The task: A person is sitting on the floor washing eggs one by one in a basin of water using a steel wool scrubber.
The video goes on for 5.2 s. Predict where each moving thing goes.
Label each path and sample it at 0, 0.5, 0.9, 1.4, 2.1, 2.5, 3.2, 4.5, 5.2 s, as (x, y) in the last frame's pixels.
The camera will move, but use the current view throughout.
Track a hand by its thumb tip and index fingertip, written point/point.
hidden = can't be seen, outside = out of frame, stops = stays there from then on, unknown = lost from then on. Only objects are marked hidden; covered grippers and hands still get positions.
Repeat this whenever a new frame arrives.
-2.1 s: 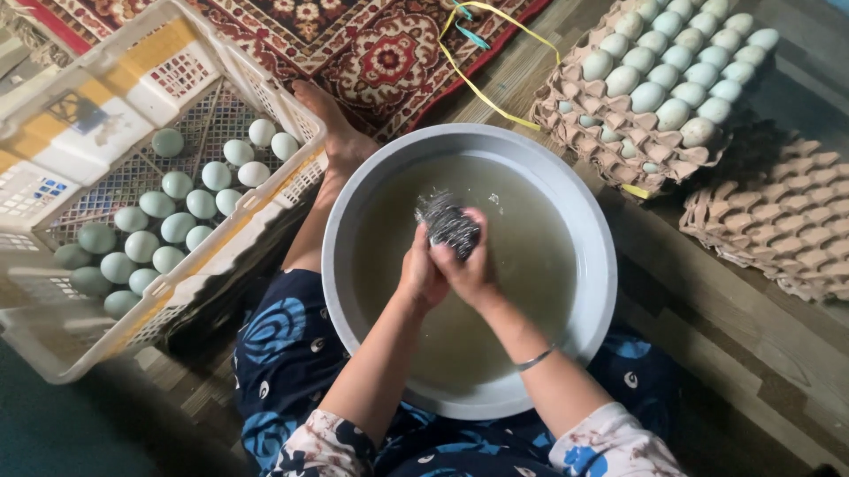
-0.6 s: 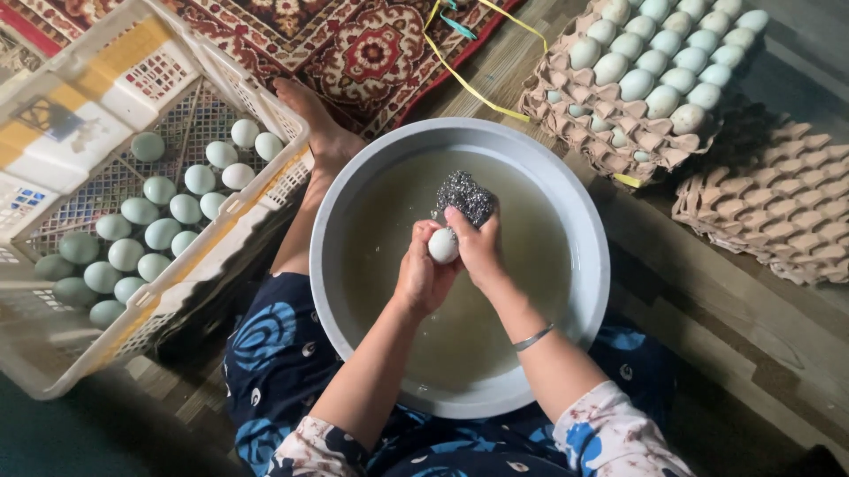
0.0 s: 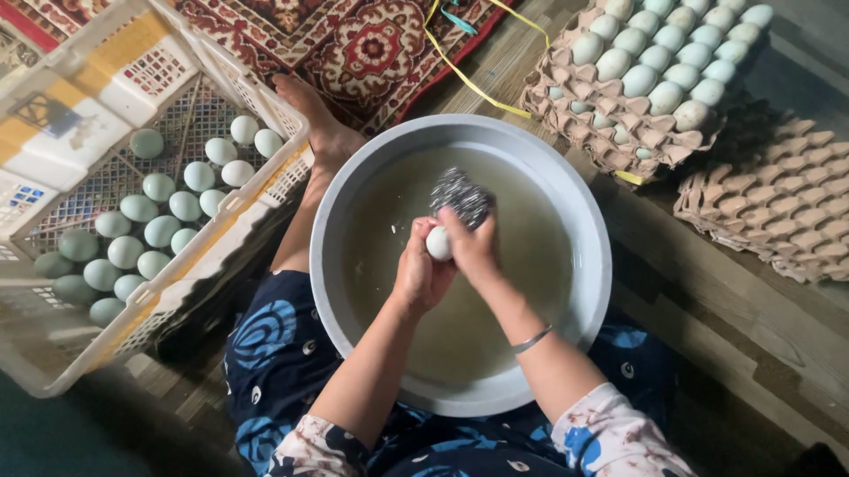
steel wool scrubber: (462, 199) (447, 211) (455, 206) (478, 205) (454, 207) (440, 224) (478, 199) (462, 204) (463, 203)
right hand: (445, 202)/(469, 192) (426, 231)/(464, 199) (439, 219)/(464, 193) (473, 232)/(492, 187) (440, 220)/(466, 207) (430, 234)/(461, 207) (456, 203)/(484, 193) (444, 216)/(469, 201) (445, 217)/(476, 196)

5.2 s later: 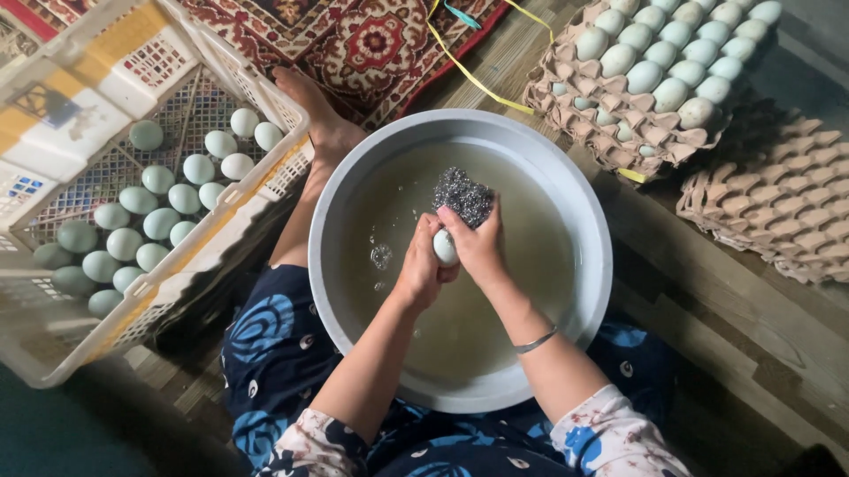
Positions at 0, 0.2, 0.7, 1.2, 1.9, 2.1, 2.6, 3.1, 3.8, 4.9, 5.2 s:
steel wool scrubber: (463, 197) (450, 208) (460, 201) (457, 201) (473, 206) (474, 205) (455, 207) (436, 224) (442, 214) (460, 196) (461, 195)
left hand: (430, 219)/(448, 232) (424, 223)/(427, 212) (430, 223)/(443, 233) (429, 226)/(445, 232) (433, 223)/(450, 231) (430, 221)/(453, 219) (425, 215)/(442, 226) (418, 218)/(438, 228) (433, 221)/(444, 228) stops
right hand: (445, 211)/(476, 191) (432, 226)/(469, 197) (441, 217)/(473, 199) (437, 214)/(468, 192) (457, 231)/(485, 192) (456, 216)/(482, 194) (440, 221)/(473, 194) (422, 245)/(452, 206) (425, 234)/(464, 196) (441, 212)/(470, 188) (442, 205)/(470, 186)

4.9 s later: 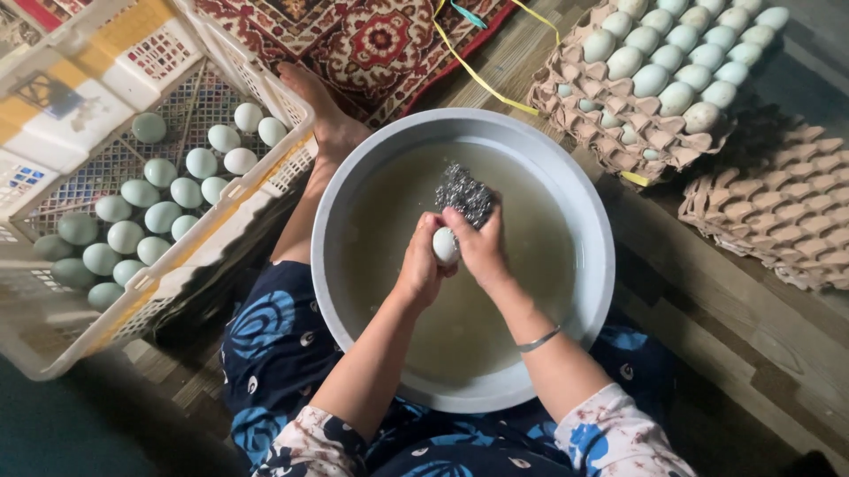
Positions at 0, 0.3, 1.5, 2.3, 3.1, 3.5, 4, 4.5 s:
steel wool scrubber: (466, 196) (466, 195) (469, 206) (464, 203) (480, 192) (485, 196) (458, 210) (455, 204)
pale blue-green egg: (446, 244) (447, 244) (431, 231) (445, 239) (454, 243) (434, 231) (439, 235) (441, 244)
left hand: (430, 218)/(447, 226) (434, 217)/(451, 228) (419, 217)/(435, 221) (436, 219)/(451, 227) (444, 222)/(447, 229) (415, 209)/(437, 213) (433, 217)/(440, 228) (434, 218)/(448, 228)
right hand: (446, 212)/(476, 188) (447, 204)/(475, 186) (454, 218)/(486, 195) (443, 209)/(482, 197) (459, 203)/(494, 186) (453, 200)/(503, 185) (444, 227)/(478, 202) (441, 219)/(467, 193)

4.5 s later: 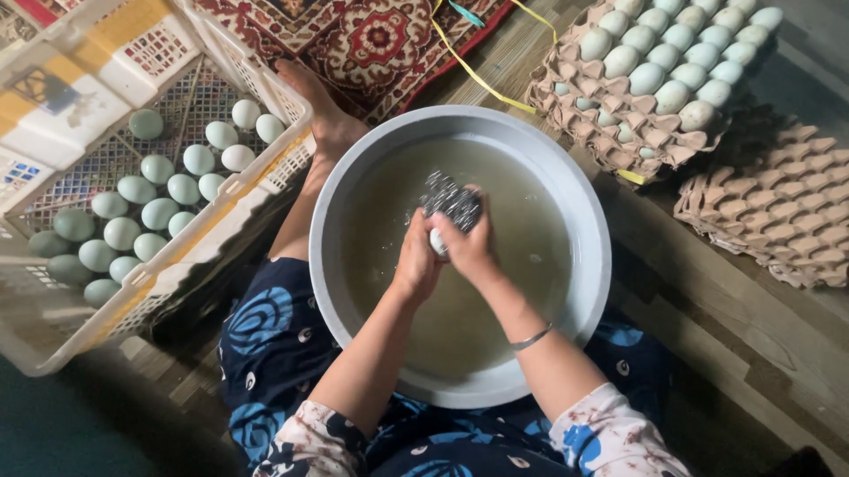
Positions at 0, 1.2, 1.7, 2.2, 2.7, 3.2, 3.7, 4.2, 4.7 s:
steel wool scrubber: (452, 201) (479, 188) (468, 204) (447, 209) (461, 196) (478, 194) (438, 217) (463, 195) (446, 210)
pale blue-green egg: (439, 241) (444, 241) (427, 226) (435, 240) (448, 246) (441, 237) (443, 238) stops
left hand: (432, 216)/(446, 226) (432, 210)/(451, 225) (413, 207)/(436, 220) (442, 215)/(463, 230) (443, 218)/(452, 230) (430, 208)/(454, 229) (426, 211)/(443, 224) stops
right hand: (439, 217)/(465, 191) (460, 201)/(500, 174) (451, 221)/(491, 190) (438, 225)/(467, 194) (448, 211)/(476, 186) (456, 210)/(494, 179) (422, 235)/(457, 194) (456, 204)/(485, 182) (430, 227)/(464, 191)

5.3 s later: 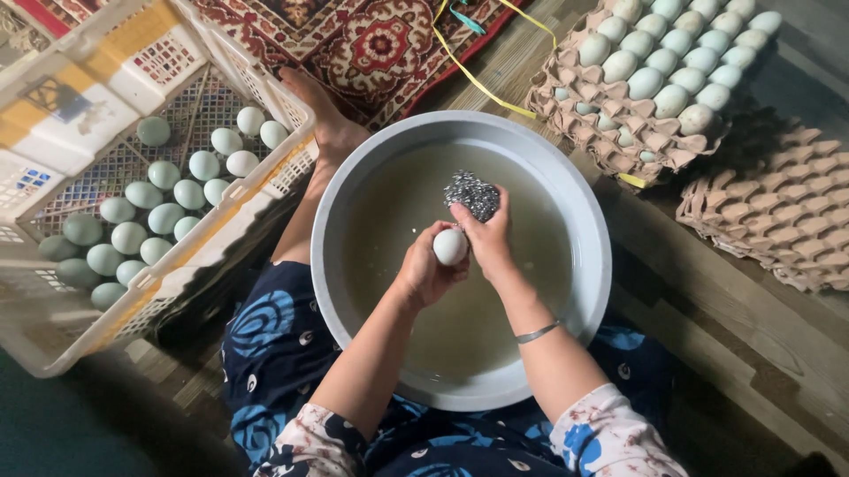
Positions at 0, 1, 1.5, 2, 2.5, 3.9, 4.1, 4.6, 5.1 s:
steel wool scrubber: (472, 196) (446, 221) (456, 204) (483, 196) (489, 208) (494, 201) (490, 203) (487, 203) (482, 213)
pale blue-green egg: (450, 246) (444, 243) (441, 241) (456, 244) hidden (159, 123) (167, 135) (175, 144) (175, 145)
left hand: (440, 223)/(457, 232) (422, 216)/(445, 228) (433, 217)/(453, 229) (453, 220)/(456, 226) (462, 260)/(467, 248) (157, 124)/(150, 112) (165, 133)/(155, 128) (183, 142)/(170, 144) (392, 240)/(397, 239)
right hand: (458, 203)/(490, 186) (429, 234)/(465, 204) (442, 214)/(472, 194) (464, 206)/(508, 188) (474, 220)/(498, 193) (477, 209)/(510, 191) (474, 212)/(504, 191) (471, 215)/(497, 192) (474, 234)/(491, 191)

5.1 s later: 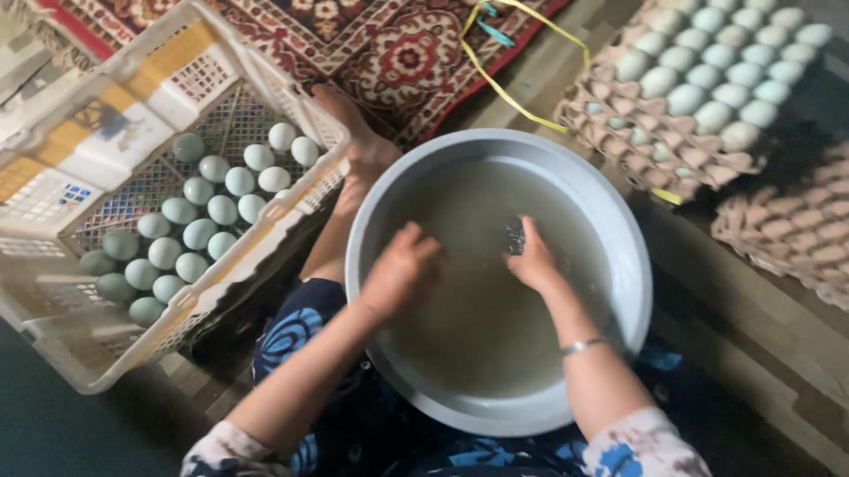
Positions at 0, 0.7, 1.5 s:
left hand: (430, 266)/(435, 265) (443, 323)/(440, 321) (455, 337)/(449, 338)
right hand: (507, 259)/(523, 217) (506, 282)/(523, 244) (501, 295)/(512, 257)

